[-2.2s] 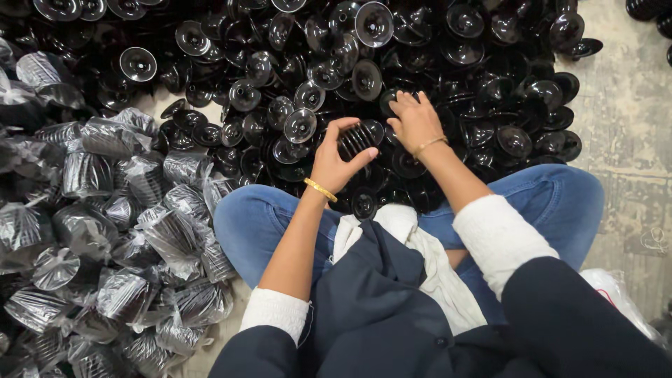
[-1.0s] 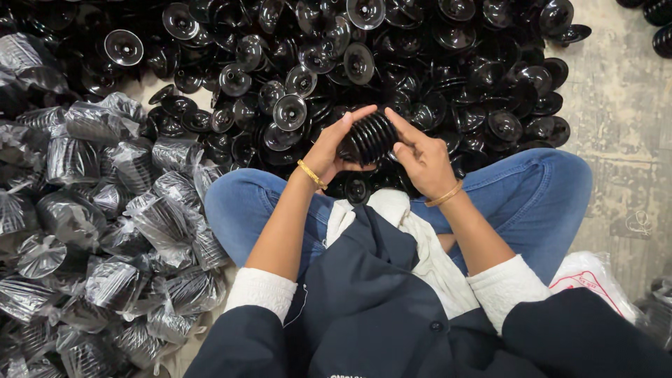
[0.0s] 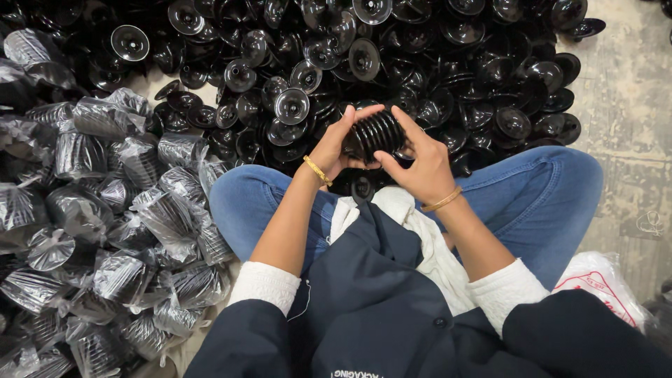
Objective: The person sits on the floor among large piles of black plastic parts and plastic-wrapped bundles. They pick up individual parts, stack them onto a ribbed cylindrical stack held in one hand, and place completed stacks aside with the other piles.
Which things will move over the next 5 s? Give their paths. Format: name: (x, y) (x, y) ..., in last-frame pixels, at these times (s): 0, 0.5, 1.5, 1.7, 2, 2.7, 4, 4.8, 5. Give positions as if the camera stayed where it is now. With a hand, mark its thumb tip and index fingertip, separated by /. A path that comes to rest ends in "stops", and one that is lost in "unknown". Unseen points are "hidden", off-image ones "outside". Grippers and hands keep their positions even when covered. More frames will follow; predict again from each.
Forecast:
ribbed stack of black plastic discs: (376, 133) (338, 104) (358, 124) (363, 130) (365, 132) (369, 127) (356, 115) (375, 136) (377, 131)
left hand: (349, 105)/(381, 109) (334, 103)/(328, 79) (340, 103)/(359, 96) (330, 99)/(369, 97) (332, 96)/(374, 99) (334, 94)/(374, 96) (334, 99)/(355, 83) (355, 116)/(381, 105) (356, 111)/(379, 102)
right hand: (382, 153)/(396, 107) (389, 114)/(408, 72) (387, 135)/(381, 116) (396, 140)/(388, 118) (392, 142)/(390, 117) (380, 145)/(388, 113) (425, 134)/(426, 120) (397, 108)/(388, 96) (404, 100)/(403, 88)

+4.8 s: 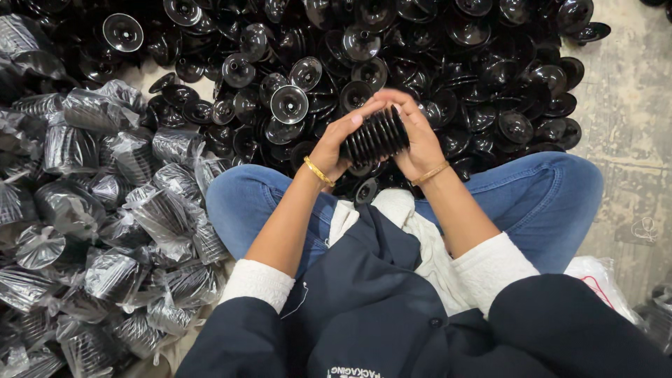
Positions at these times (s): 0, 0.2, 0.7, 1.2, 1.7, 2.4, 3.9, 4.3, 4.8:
ribbed stack of black plastic discs: (375, 135) (377, 131) (373, 130) (374, 129) (374, 128) outside hidden hidden outside
left hand: (356, 115)/(382, 104) (357, 110)/(380, 101) (351, 104)/(379, 99) (351, 104)/(379, 99) (351, 103)/(376, 99) (324, 101)/(328, 92) (226, 62)/(196, 46) (197, 87)/(167, 79) (270, 62)/(258, 47)
right hand: (398, 107)/(390, 95) (406, 100)/(404, 87) (401, 134)/(402, 107) (389, 142)/(399, 106) (374, 153)/(405, 98) (646, 187)/outside (389, 165)/(372, 116) (391, 171)/(371, 121) (377, 161)/(367, 113)

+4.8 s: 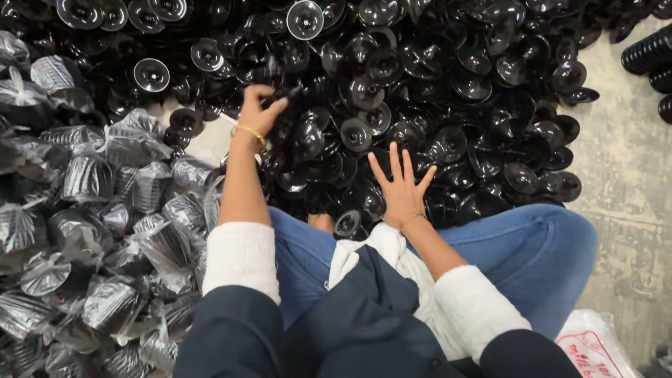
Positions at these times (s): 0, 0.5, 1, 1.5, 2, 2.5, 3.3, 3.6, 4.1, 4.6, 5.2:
ribbed stack of black plastic discs: hidden hidden hidden (377, 168) (378, 163) (360, 142) (367, 152) (354, 150) (361, 158) (368, 163) (360, 159)
left hand: (283, 102)/(273, 88) (300, 122)/(273, 114) (328, 141)/(327, 126) (378, 162)/(389, 136) (380, 179)/(382, 135) (366, 151)/(358, 119) (365, 151)/(369, 127) (370, 157)/(360, 129) (377, 170)/(371, 137) (386, 179)/(379, 136) (380, 172)/(369, 140)
right hand: (379, 198)/(371, 153) (386, 203)/(385, 161) (408, 171)/(407, 146) (391, 162)/(396, 145) (398, 167)/(398, 155) (391, 208)/(398, 187) (401, 142)/(398, 133) (397, 137)/(400, 125) (385, 179)/(379, 161) (409, 165)/(408, 151) (393, 142)/(393, 119)

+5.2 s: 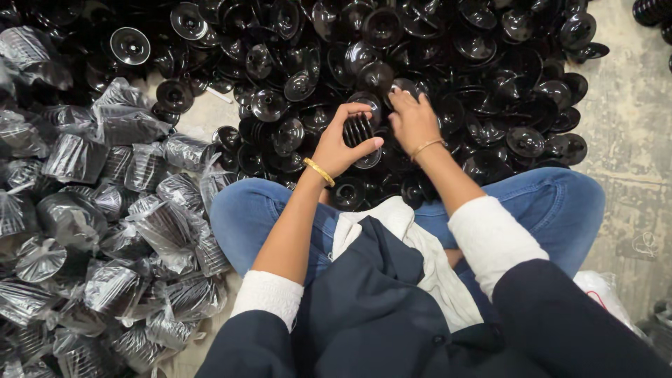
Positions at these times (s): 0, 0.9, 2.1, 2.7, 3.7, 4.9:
ribbed stack of black plastic discs: (358, 130) (361, 129) (367, 126) (363, 121) (377, 131) (389, 128)
left hand: (380, 144)/(367, 110) (378, 140)/(370, 111) (372, 134)/(372, 107) (368, 124)/(366, 98) (348, 100)/(380, 101) (357, 99)/(390, 101)
right hand: (392, 112)/(391, 87) (400, 149)/(402, 126) (397, 138)/(391, 120) (408, 125)/(415, 108) (405, 143)/(404, 107) (385, 151)/(420, 98)

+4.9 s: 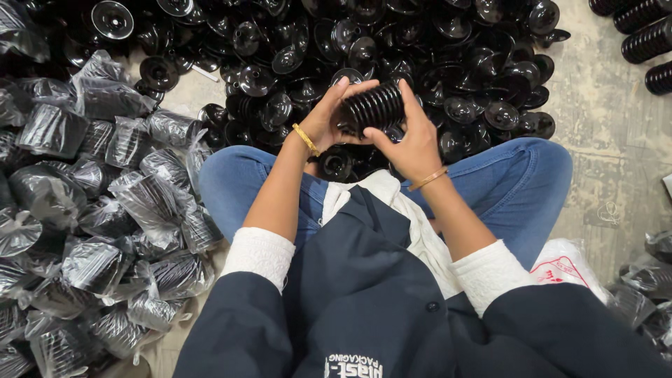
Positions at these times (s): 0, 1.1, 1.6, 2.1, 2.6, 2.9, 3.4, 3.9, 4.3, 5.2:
ribbed stack of black plastic discs: (374, 107) (584, 138) (618, 53) (618, 53) (618, 53) (618, 53) (618, 53) (618, 53) (618, 53) hidden
white and red pack of milk bags: (562, 270) (562, 270) (562, 270) (562, 270) (616, 182) (614, 138) (644, 33) (584, 88) (615, 30) (563, 182)
left hand: (343, 79)/(375, 84) (301, 91)/(309, 89) (304, 109)/(300, 97) (316, 135)/(295, 100) (313, 137)/(294, 101) (309, 140)/(292, 104) (304, 149)/(287, 111) (310, 145)/(294, 108) (310, 147)/(295, 110) (331, 105)/(334, 83)
right hand: (370, 131)/(403, 79) (566, 142)/(611, 135) (528, 106)/(538, 90) (553, 221)/(590, 215) (526, 210)/(561, 190) (521, 214)/(559, 188) (549, 107)/(588, 82) (517, 165)/(533, 127) (546, 99)/(579, 69) (554, 240)/(560, 209)

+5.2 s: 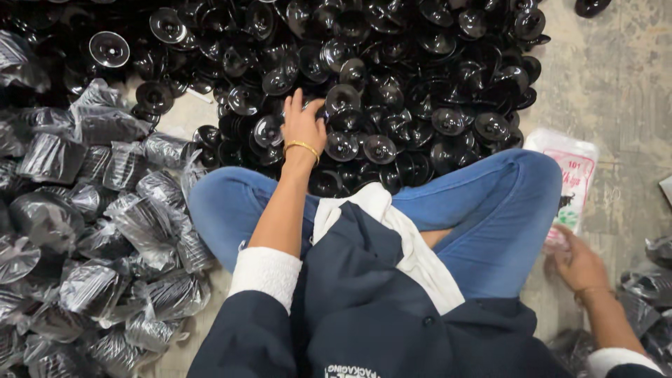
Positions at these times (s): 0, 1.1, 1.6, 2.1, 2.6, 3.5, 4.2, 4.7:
short stack of black plastic discs: hidden (328, 115) (339, 135) (353, 144) (374, 145) (395, 155) (405, 141) (405, 140)
left hand: (325, 120)/(327, 99) (311, 110)/(318, 95) (341, 130)/(339, 110) (349, 142)/(347, 116) (345, 127)/(343, 107) (264, 89)/(253, 97) (268, 80)/(248, 68) (338, 104)/(327, 64)
right hand: (556, 246)/(560, 215) (389, 164)/(389, 139) (389, 145)/(387, 135) (365, 162)/(365, 144) (382, 165)/(389, 143) (394, 168)/(399, 150) (402, 155)/(408, 139) (403, 156)/(410, 137)

